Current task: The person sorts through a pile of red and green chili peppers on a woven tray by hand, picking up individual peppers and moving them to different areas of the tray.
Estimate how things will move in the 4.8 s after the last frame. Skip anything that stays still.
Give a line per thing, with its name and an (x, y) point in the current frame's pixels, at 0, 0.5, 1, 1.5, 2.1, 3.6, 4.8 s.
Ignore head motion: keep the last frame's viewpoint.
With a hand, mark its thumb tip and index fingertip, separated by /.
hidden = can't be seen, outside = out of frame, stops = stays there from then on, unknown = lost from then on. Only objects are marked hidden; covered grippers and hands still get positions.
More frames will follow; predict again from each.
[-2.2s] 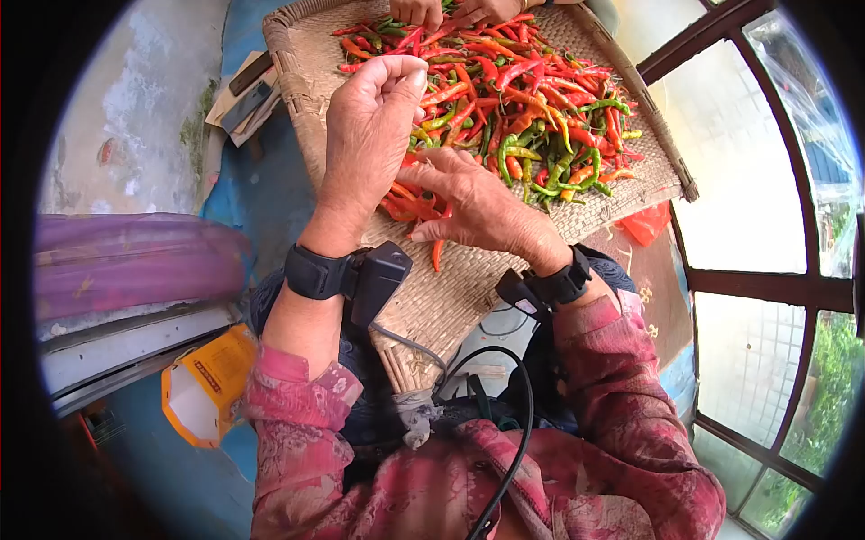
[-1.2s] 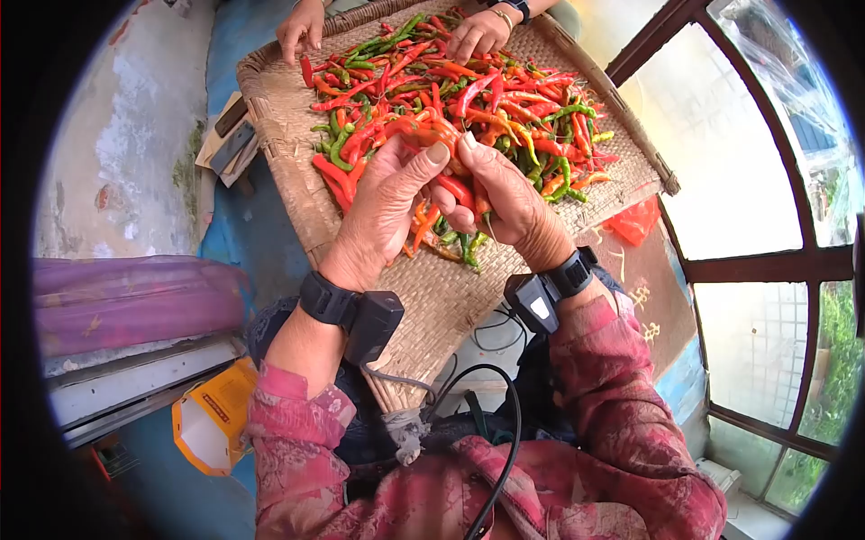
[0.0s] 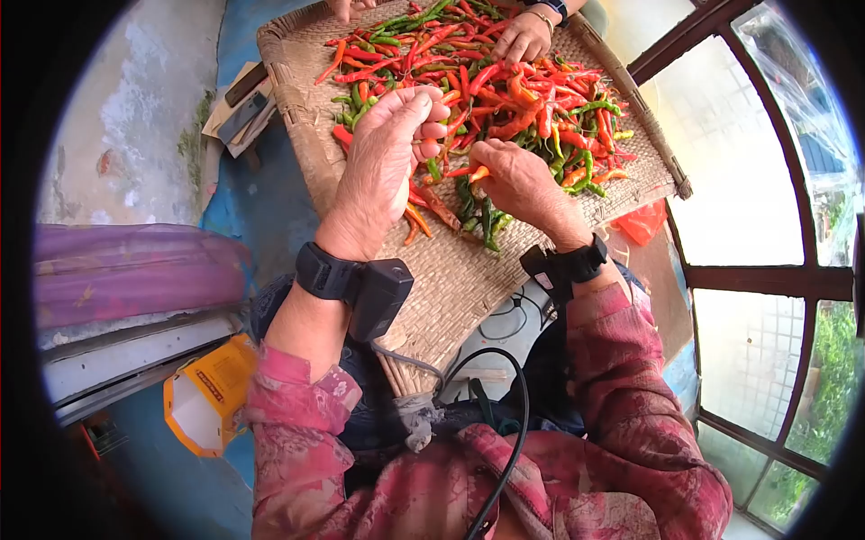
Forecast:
slim orange chili: (478, 174) (499, 159) hidden hidden hidden hidden hidden
bunch of long red and orange chilies: hidden hidden (411, 199) (411, 199) (438, 177) (458, 123) (412, 129)
left hand: (420, 97)/(434, 94) (516, 147)/(523, 164) (419, 79)/(430, 80) (381, 77)/(397, 76) (393, 76)/(407, 77) (420, 75)/(428, 89) (406, 84)/(403, 83)
right hand: (488, 175)/(481, 164) (489, 185)/(484, 211) (436, 212)/(454, 188) (434, 204)/(448, 197) (446, 200)/(444, 192) (499, 132)/(481, 149) (511, 144)/(517, 148)

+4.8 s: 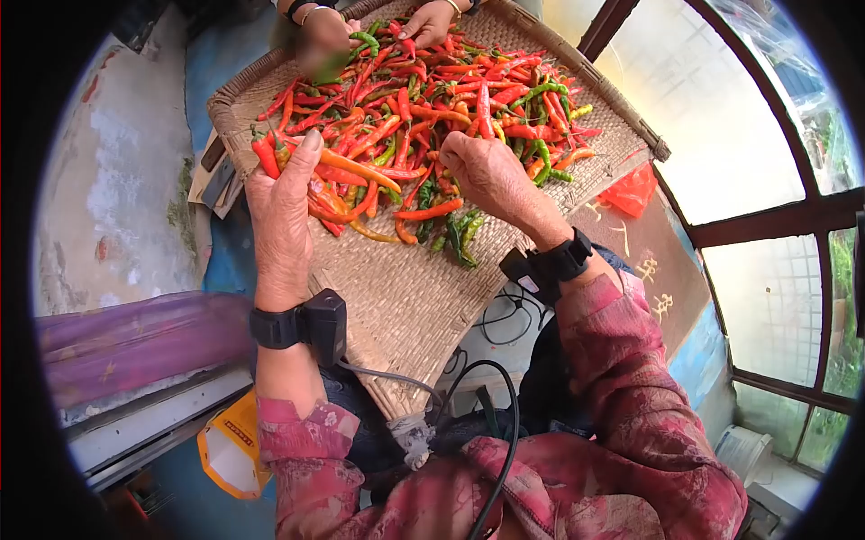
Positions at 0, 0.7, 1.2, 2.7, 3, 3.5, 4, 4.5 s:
bunch of long red and orange chilies: (331, 178) (403, 237) (419, 227) hidden hidden hidden hidden hidden
bunch of green chilies: hidden hidden hidden (314, 156) (324, 136) (420, 147) (437, 185) (437, 185)
left hand: (315, 138)/(317, 135) (416, 205)/(410, 209) (421, 215)/(407, 213) (216, 161)/(229, 160) (215, 163)/(230, 159) (346, 170)/(350, 157) (417, 216)/(419, 215) (415, 208)/(415, 209)
right hand: (448, 156)/(456, 158) (445, 144)/(448, 150) (404, 157)/(400, 137) (353, 205)/(311, 186) (370, 152)/(357, 141) (458, 100)/(461, 100) (486, 130)/(486, 103) (482, 186)/(473, 176)

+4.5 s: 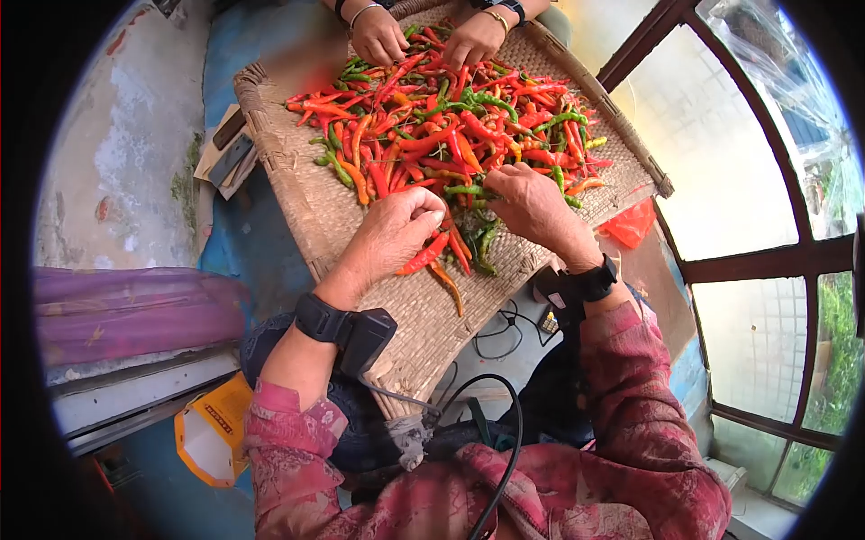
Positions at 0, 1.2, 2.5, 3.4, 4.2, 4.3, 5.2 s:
slender red chili: hidden hidden hidden hidden (388, 166) (403, 180) (416, 225)
smooth orange chili: hidden hidden hidden hidden (443, 157) (456, 145) hidden
left hand: (439, 215)/(437, 215) (431, 234)/(424, 232) (402, 143)/(409, 167) (448, 194)/(432, 204) (400, 161)/(408, 155) (407, 170)/(413, 165) (423, 249)/(415, 250)
right hand: (500, 202)/(493, 191) (422, 165)/(429, 149) (438, 172)/(438, 163) (468, 142)/(448, 124) (453, 163)/(442, 150) (471, 138)/(458, 129) (452, 255)/(429, 231)

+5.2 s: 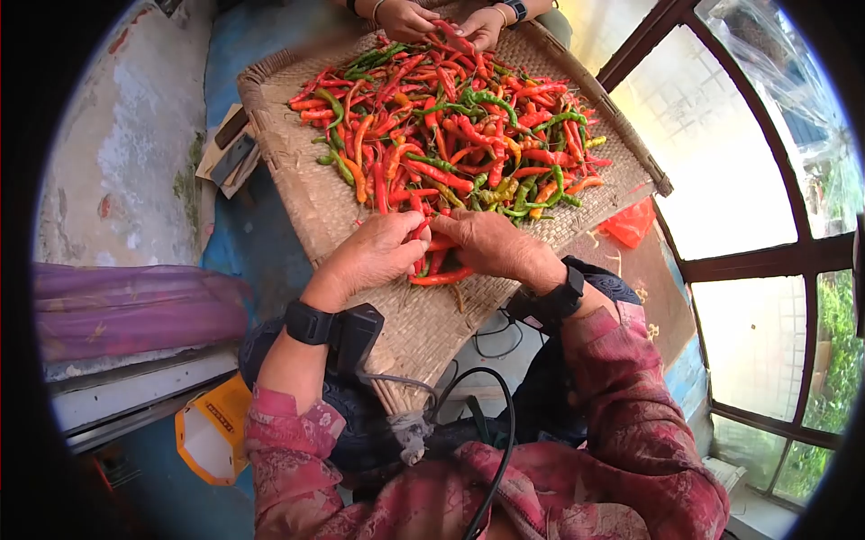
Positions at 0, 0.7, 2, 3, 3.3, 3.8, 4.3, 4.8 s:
slender red chili: (418, 223) (411, 183) (267, 153) hidden hidden hidden hidden hidden
smooth orange chili: hidden (437, 197) (298, 154) hidden hidden hidden hidden hidden
curved orange chili: hidden hidden hidden (453, 151) (434, 172) hidden hidden hidden
short green chili: hidden hidden hidden (411, 180) (389, 177) (403, 147) (377, 153) (417, 180)
long red chili: hidden hidden hidden hidden hidden (434, 160) (422, 170) (454, 157)
left hand: (425, 246)/(417, 247) (439, 181)/(454, 188) (264, 119)/(288, 115) (394, 150)/(410, 154) (379, 139)/(377, 133) (424, 151)/(403, 108) (387, 150)/(384, 128) (410, 193)/(419, 160)
right hand: (453, 252)/(431, 229) (416, 232)/(424, 228) (370, 192)/(370, 163) (457, 182)/(435, 130) (443, 175)/(446, 133) (423, 177)/(423, 146) (408, 176)/(418, 170) (430, 173)/(422, 169)

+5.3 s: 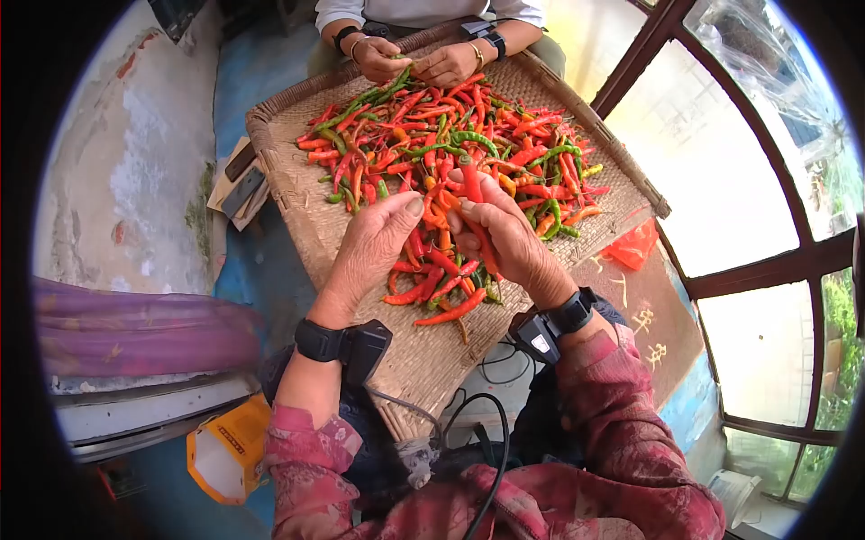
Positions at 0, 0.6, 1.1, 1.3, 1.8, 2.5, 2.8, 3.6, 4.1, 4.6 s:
long red chili: (474, 196) (431, 211) (349, 214) (364, 223) (375, 250) (352, 231) (365, 261) (364, 273) stops
long orange chili: (432, 211) (345, 226) (318, 223) (338, 235) (358, 245) (383, 274) stops
plump orange-red chili: hidden hidden hidden hidden hidden hidden (395, 229) (440, 208) hidden hidden
small green chili: hidden hidden hidden hidden hidden hidden hidden hidden (369, 228) (372, 205)
left hand: (419, 202)/(418, 205) (325, 165)/(345, 172) (320, 173)/(326, 182) (338, 185)/(335, 179) (356, 207)/(359, 198) (343, 197)/(358, 198) (334, 204)/(326, 188) (361, 202)/(367, 195) (312, 182)/(321, 180) (272, 177)/(281, 172)
right hand: (466, 202)/(451, 177) (436, 219)/(416, 217) (424, 215)/(438, 210) (408, 228)/(418, 212) (417, 215)/(426, 188) (402, 250)/(406, 222) (397, 249)/(397, 210) (457, 235)/(446, 207) (427, 250)/(430, 226) (374, 218)/(379, 199)

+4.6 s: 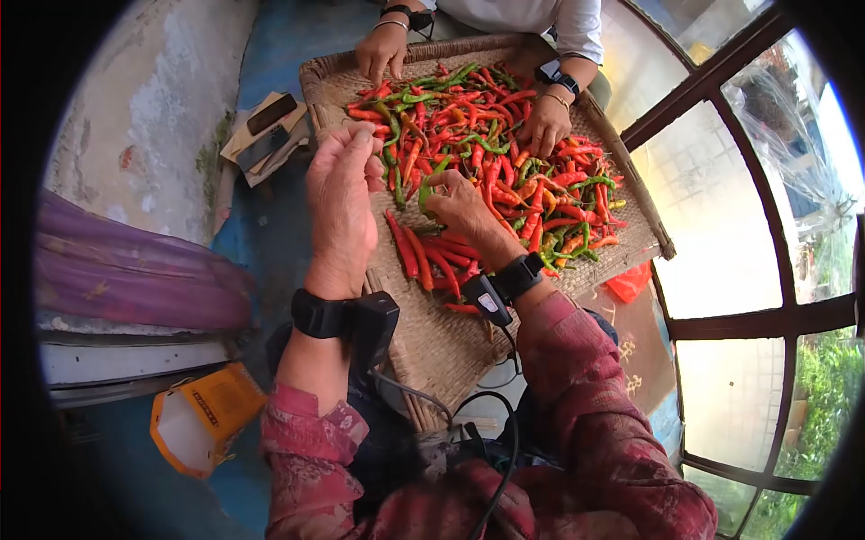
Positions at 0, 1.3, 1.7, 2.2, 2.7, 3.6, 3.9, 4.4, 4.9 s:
stubby orange-red chili: hidden (442, 179) (405, 152) hidden hidden hidden hidden hidden hidden
yellow-orange chili: hidden hidden hidden (499, 160) (466, 181) (475, 255) hidden hidden hidden
bright red chili: hidden hidden hidden hidden hidden (521, 190) (458, 218) hidden hidden
left hand: (359, 130)/(366, 129) (457, 186)/(458, 185) (415, 156)/(420, 157) (423, 175)/(412, 158) (489, 194)/(489, 189) (495, 231)/(484, 229) (453, 182)/(456, 182) (394, 149)/(392, 140) (483, 200)/(488, 212)
right hand: (427, 202)/(431, 186) (475, 217)/(477, 198) (481, 211)/(487, 200) (490, 189)/(490, 192) (473, 211)/(473, 210) (522, 199)/(513, 210) (468, 224)/(465, 240) (420, 182)/(436, 172) (518, 170)/(521, 157)

